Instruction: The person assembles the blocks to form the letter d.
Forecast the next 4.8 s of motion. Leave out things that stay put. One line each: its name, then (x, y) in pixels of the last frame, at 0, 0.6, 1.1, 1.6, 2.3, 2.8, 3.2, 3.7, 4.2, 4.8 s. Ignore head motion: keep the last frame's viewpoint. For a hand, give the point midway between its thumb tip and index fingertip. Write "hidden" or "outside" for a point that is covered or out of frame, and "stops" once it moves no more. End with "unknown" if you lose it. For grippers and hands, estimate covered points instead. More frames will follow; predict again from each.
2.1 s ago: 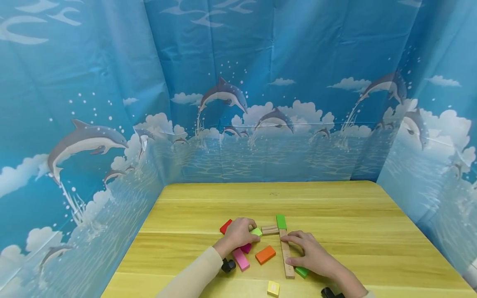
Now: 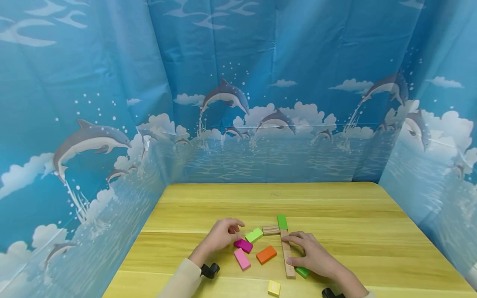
left hand: (253, 231) (255, 242) (254, 247) (254, 248) (253, 244) (249, 245) (253, 245) (256, 246) stops

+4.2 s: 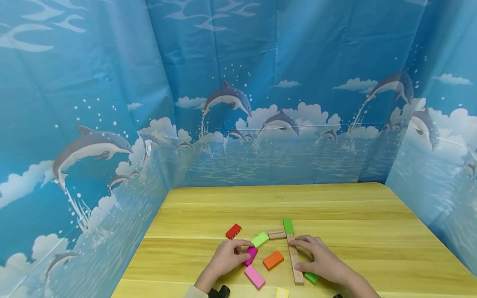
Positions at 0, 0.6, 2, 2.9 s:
left hand: (263, 251) (263, 251) (243, 232) (254, 244)

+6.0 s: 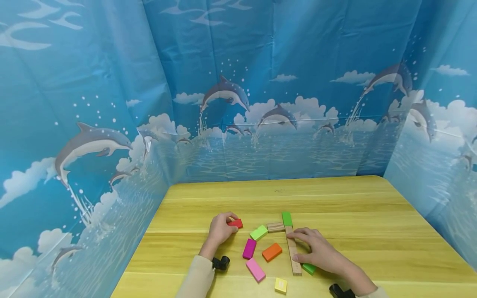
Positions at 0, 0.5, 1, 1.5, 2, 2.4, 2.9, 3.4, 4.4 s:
red block: hidden (235, 224) (236, 229) (236, 245) (235, 255) (237, 263) (242, 271) (251, 271) (254, 271)

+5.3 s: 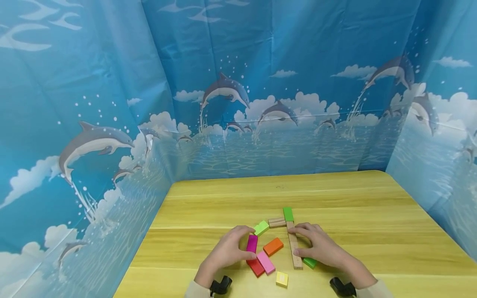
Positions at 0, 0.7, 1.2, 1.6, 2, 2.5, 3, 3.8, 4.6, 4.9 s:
pink block: (266, 262) (266, 262) (266, 262) (263, 261) (263, 260) (268, 259) (272, 264) (272, 270) stops
right hand: (301, 240) (293, 235) (276, 254) (272, 260) (274, 260) (279, 260) (282, 264) (278, 271) (276, 272) (278, 261)

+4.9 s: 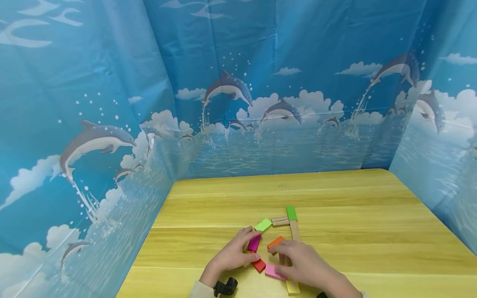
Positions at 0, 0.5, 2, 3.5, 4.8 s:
orange block: (277, 244) (277, 244) (281, 250) stops
right hand: (282, 261) (290, 243) (289, 251) stops

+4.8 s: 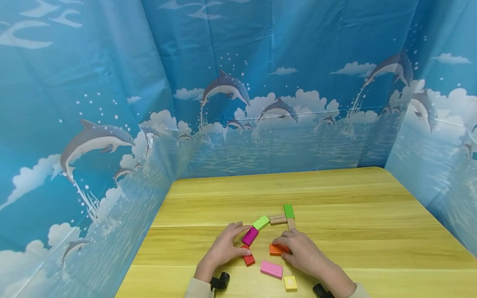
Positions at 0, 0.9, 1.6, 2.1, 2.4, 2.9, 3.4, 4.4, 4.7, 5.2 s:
orange block: (279, 249) (280, 249) (280, 249) (280, 249) (280, 250) (282, 259) (284, 266) stops
left hand: (262, 238) (278, 270) (268, 270) (269, 246) (268, 246) (272, 247) (273, 247) unknown
right hand: (287, 250) (288, 249) (288, 249) (288, 249) (288, 250) (290, 258) (292, 266) (291, 254) (299, 237) (306, 236)

